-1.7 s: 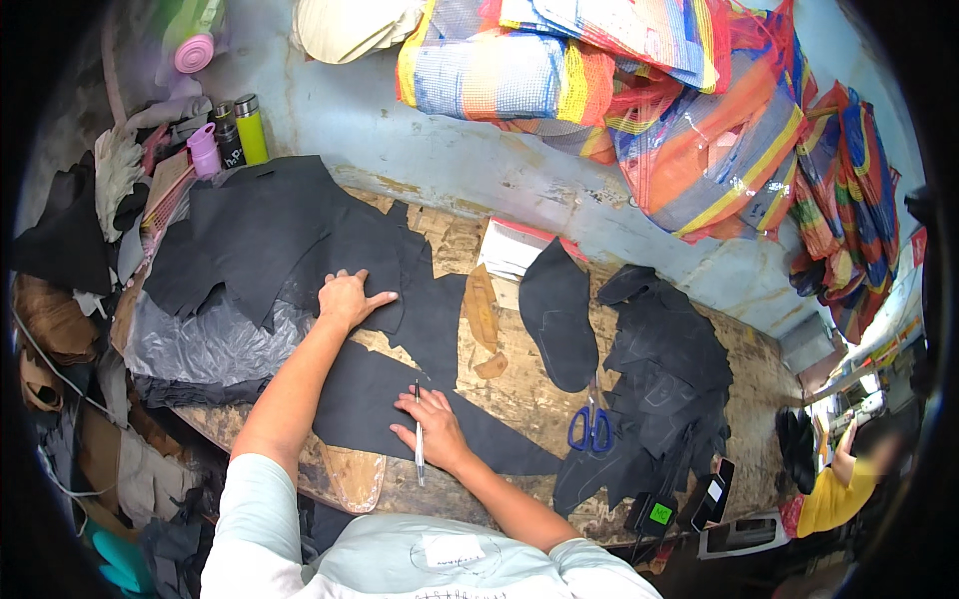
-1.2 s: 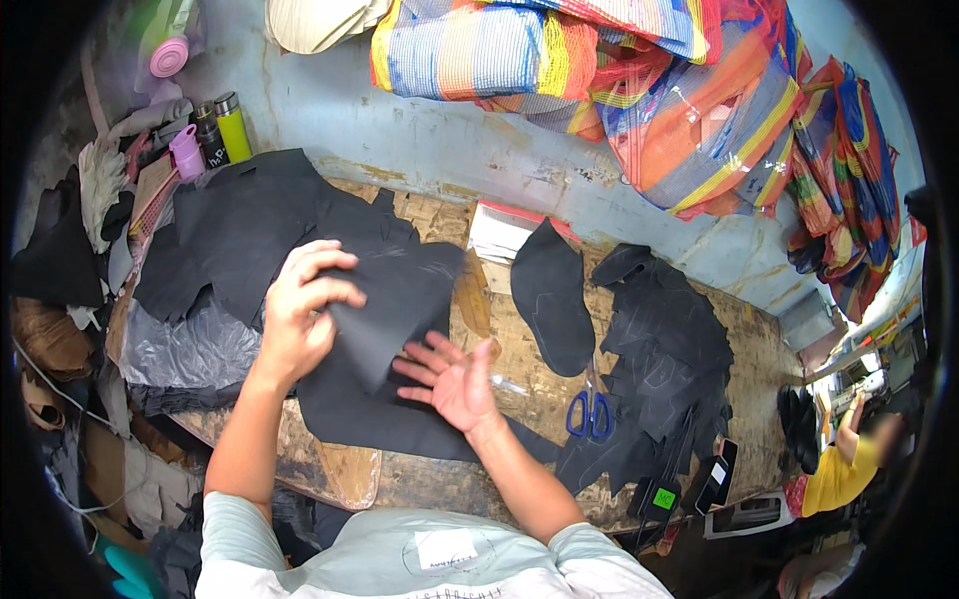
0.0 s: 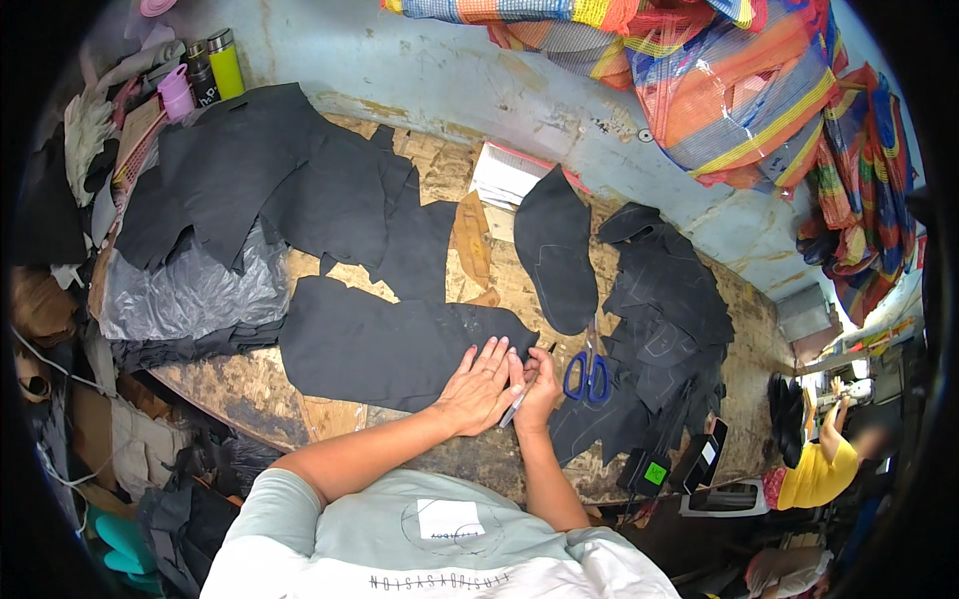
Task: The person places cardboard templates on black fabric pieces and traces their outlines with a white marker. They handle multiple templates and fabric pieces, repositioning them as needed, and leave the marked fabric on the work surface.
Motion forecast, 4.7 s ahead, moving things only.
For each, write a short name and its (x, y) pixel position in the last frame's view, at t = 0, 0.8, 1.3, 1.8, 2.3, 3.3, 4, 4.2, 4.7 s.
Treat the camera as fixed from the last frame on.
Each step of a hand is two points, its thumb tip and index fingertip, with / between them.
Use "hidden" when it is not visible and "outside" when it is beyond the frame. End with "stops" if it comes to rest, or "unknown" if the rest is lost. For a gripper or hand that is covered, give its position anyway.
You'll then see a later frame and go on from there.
white marker pen: (515, 403) (516, 393) (530, 390) (563, 391) (584, 397) (435, 419) (525, 398) (520, 388) (465, 396)
wide shield-shaped cardboard template: (330, 415) (330, 415) (323, 424) (282, 408) (441, 359) (344, 362) (481, 331) (474, 339) (411, 380)
rounded black fabric piece: (450, 352) (465, 364) (454, 362) (474, 359) (505, 362) (452, 380) (422, 372) stops
left hand: (518, 388)/(510, 349) (452, 359)/(454, 322) (334, 438)/(291, 378) (287, 421)/(254, 377) (433, 362)/(423, 343) (335, 366)/(335, 346) (465, 416)/(451, 364) (436, 393)/(426, 356) (362, 374)/(352, 345)
right hand: (519, 357)/(532, 351) (521, 368)/(526, 363) (523, 366)/(539, 355) (556, 354)/(574, 350) (572, 351)/(591, 352) (427, 399)/(424, 387) (499, 350)/(507, 333) (502, 355)/(510, 338) (442, 380)/(456, 353)

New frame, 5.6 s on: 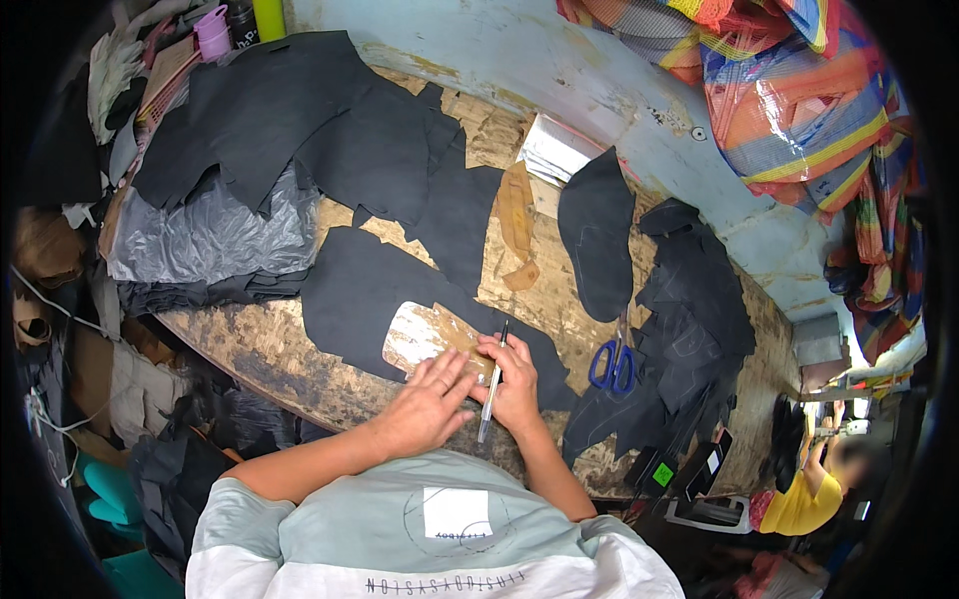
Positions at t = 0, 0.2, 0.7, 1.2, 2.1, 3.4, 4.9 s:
white marker pen: (493, 383) (527, 394) (456, 342) (403, 338) (466, 283) (526, 324) (491, 401)
wide shield-shaped cardboard template: (435, 346) (439, 345) (437, 341) (446, 342) (427, 340) (406, 408) (406, 396)
left hand: (467, 418)/(469, 369) (477, 436)/(470, 376) (479, 450)/(465, 386) (480, 453)/(468, 389) (483, 419)/(470, 365) (416, 438)/(424, 409) (390, 381)/(371, 349)
right hand: (466, 377)/(480, 347) (488, 359)/(491, 330) (415, 367)/(419, 367) (384, 360)/(401, 362) (436, 291)/(441, 297) (472, 315)/(469, 311) (437, 382)/(436, 362)

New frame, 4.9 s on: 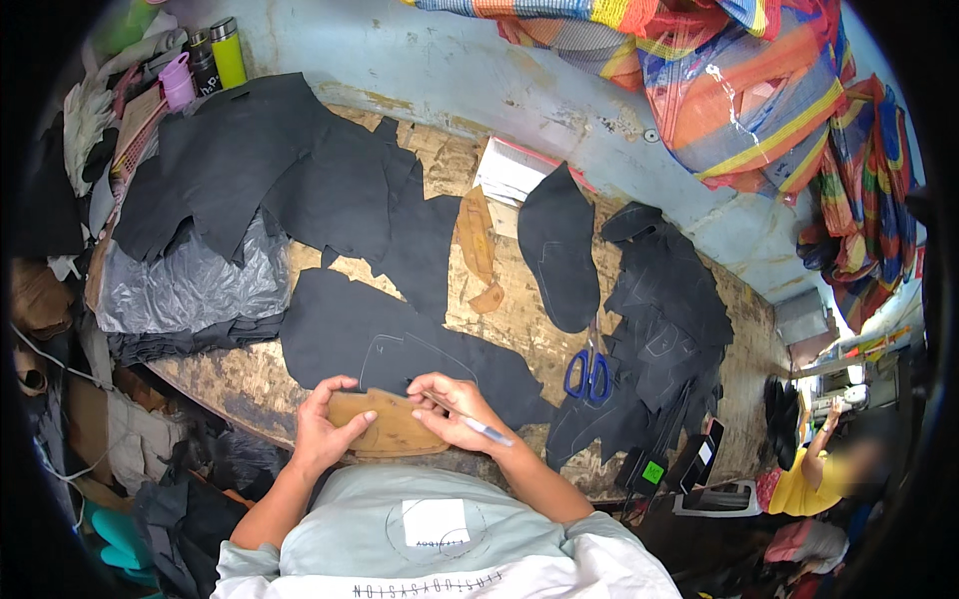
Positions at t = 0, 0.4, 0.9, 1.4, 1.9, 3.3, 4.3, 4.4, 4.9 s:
white marker pen: (469, 421) (577, 347) (539, 394) (661, 352) (608, 393) hidden (556, 314) (563, 310) (603, 307)
wide shield-shaped cardboard template: (387, 424) (566, 301) (572, 300) (572, 300) (572, 300) (572, 300) (567, 291) (569, 291) (584, 295)
rounded black fabric piece: (435, 370) (437, 373) (427, 354) (449, 294) (463, 377) (444, 394) (448, 398) (449, 389) (449, 390)
left hand: (371, 411)/(351, 382) (382, 380)/(350, 351) (342, 329)/(344, 316) (293, 216)/(307, 192) (349, 328)/(350, 309) (362, 367)/(354, 352) (355, 370)/(350, 365) (354, 367)/(349, 362) (350, 363)/(348, 357)
right hand: (416, 407)/(413, 389) (581, 308)/(595, 299) (504, 367)/(515, 348) (597, 316)/(606, 278) (564, 359)/(568, 332) unknown

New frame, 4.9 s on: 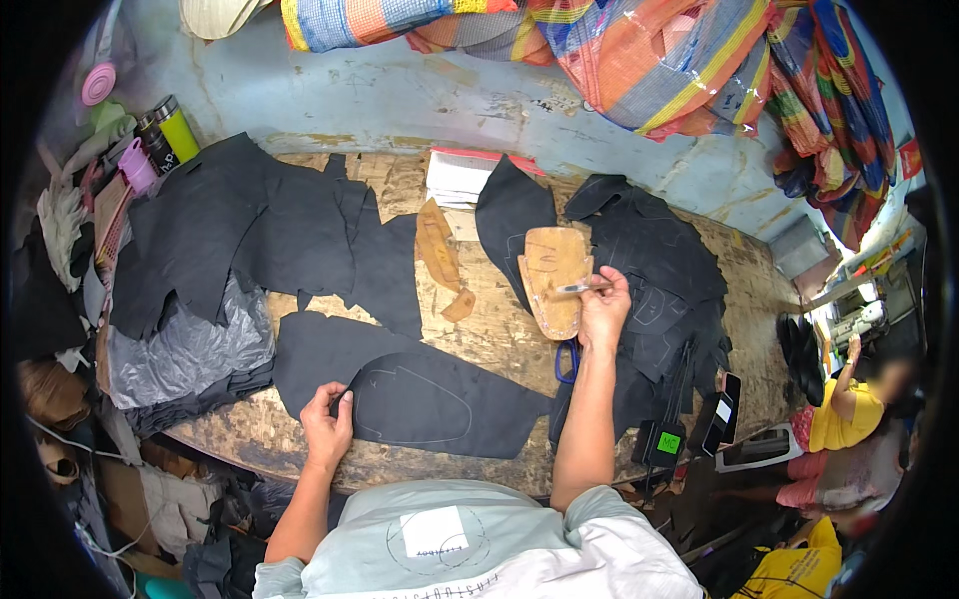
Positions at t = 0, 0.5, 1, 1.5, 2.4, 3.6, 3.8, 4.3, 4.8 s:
white marker pen: (581, 288) (597, 305) (590, 310) (562, 311) (595, 315) (600, 316) (607, 312) (632, 258) (605, 226)
wide shield-shaped cardboard template: (556, 280) (565, 298) (563, 301) (534, 293) (549, 275) (567, 259) (584, 258) (615, 234) (600, 215)
right hand: (576, 284)/(599, 267) (590, 291)/(609, 278) (583, 302)/(601, 293) (556, 295)/(575, 292) (579, 288)/(599, 279) (597, 276)/(612, 273) (611, 276)/(624, 275) (637, 242)/(645, 240) (616, 227)/(622, 212)

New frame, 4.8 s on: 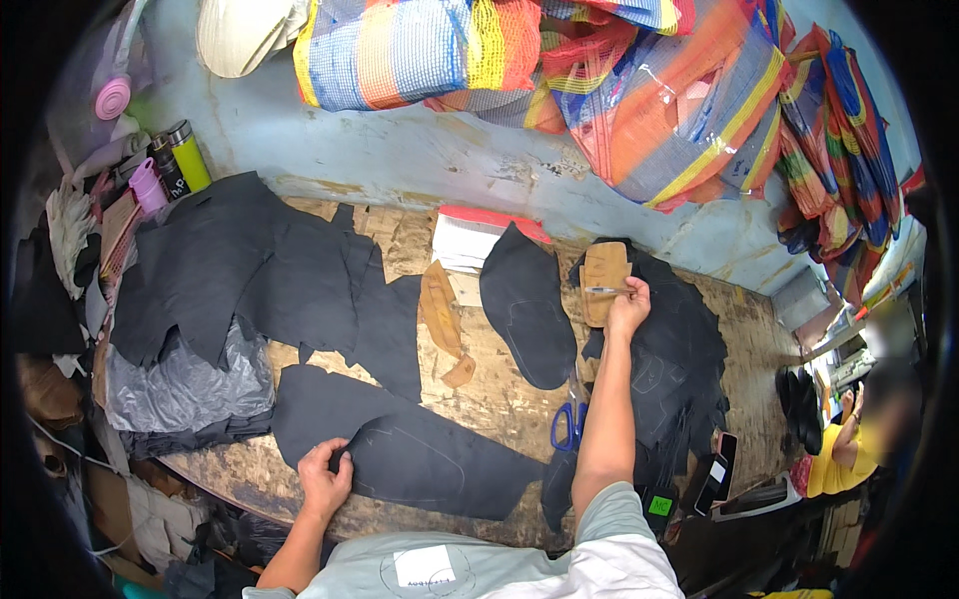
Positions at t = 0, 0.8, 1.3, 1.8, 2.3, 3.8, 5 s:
white marker pen: (608, 291) (572, 294) (599, 267) (555, 264) (516, 323) (478, 440) (513, 379)
wide shield-shaped cardboard template: (604, 282) (569, 280) (576, 260) (596, 278) (588, 283) stops
rounded black fabric piece: (435, 464) (435, 463) (435, 467) (436, 466) (435, 467) (549, 375) (541, 368)
long tapered black fabric piece: (322, 407) (322, 407) (322, 407) (322, 407) (322, 407) (367, 429) (379, 449)
pointed black fabric piece with traced outline: (526, 305) (518, 315) (496, 337) (496, 337) (489, 345) hidden hidden
left hand: (345, 454)/(343, 445) (347, 457)/(344, 445) (348, 458)/(344, 447) (348, 458)/(346, 448) (347, 455)/(345, 445) (299, 421)/(297, 412) (295, 440)/(294, 431)
right hand: (619, 292)/(625, 277) (597, 284)/(590, 274) (598, 272)/(609, 264) (557, 251)/(564, 257) (508, 311)/(527, 311) (462, 444)/(479, 417) (502, 383)/(524, 353)

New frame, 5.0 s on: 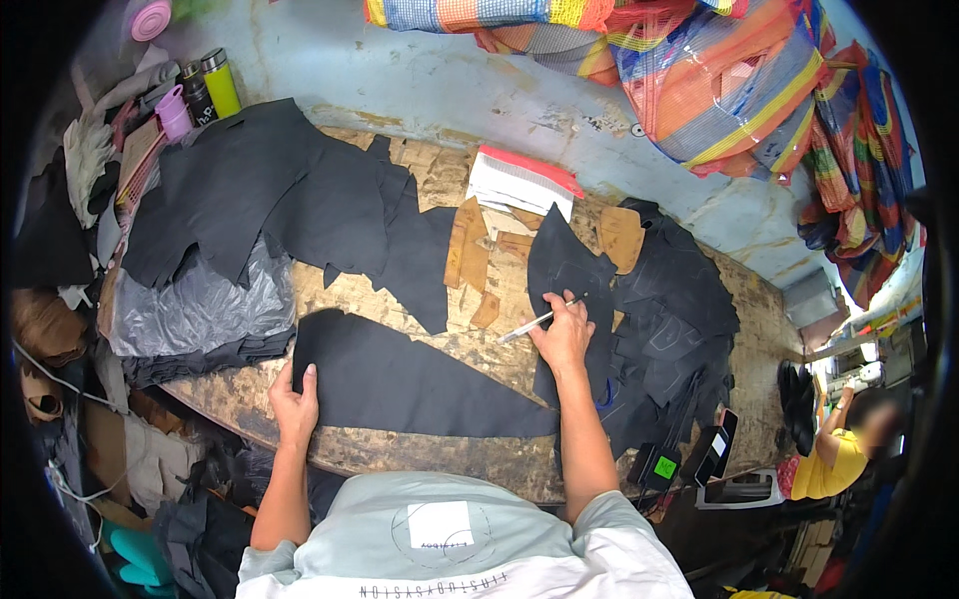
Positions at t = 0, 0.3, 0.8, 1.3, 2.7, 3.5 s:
white marker pen: (535, 322) (563, 312) (497, 241) (505, 199) (529, 381) (535, 384)
rounded black fabric piece: (571, 307) (603, 297) (581, 313) stops
long tapered black fabric piece: (393, 383) (391, 382) (387, 380) (394, 380) (377, 356) (379, 357)
narrow curved cardboard template: hidden (538, 255) (513, 245) (530, 238) (498, 333) (516, 342)
left hand: (309, 367)/(309, 358) (313, 372)/(307, 354) (301, 373)/(280, 344) (318, 370)/(314, 354) (459, 433)/(442, 379) (369, 384)/(340, 344)
right hand: (524, 324)/(548, 298) (580, 306)/(588, 304) (497, 234)/(500, 220) (518, 206)/(523, 200) (515, 366)/(532, 357) (525, 367)/(543, 349)

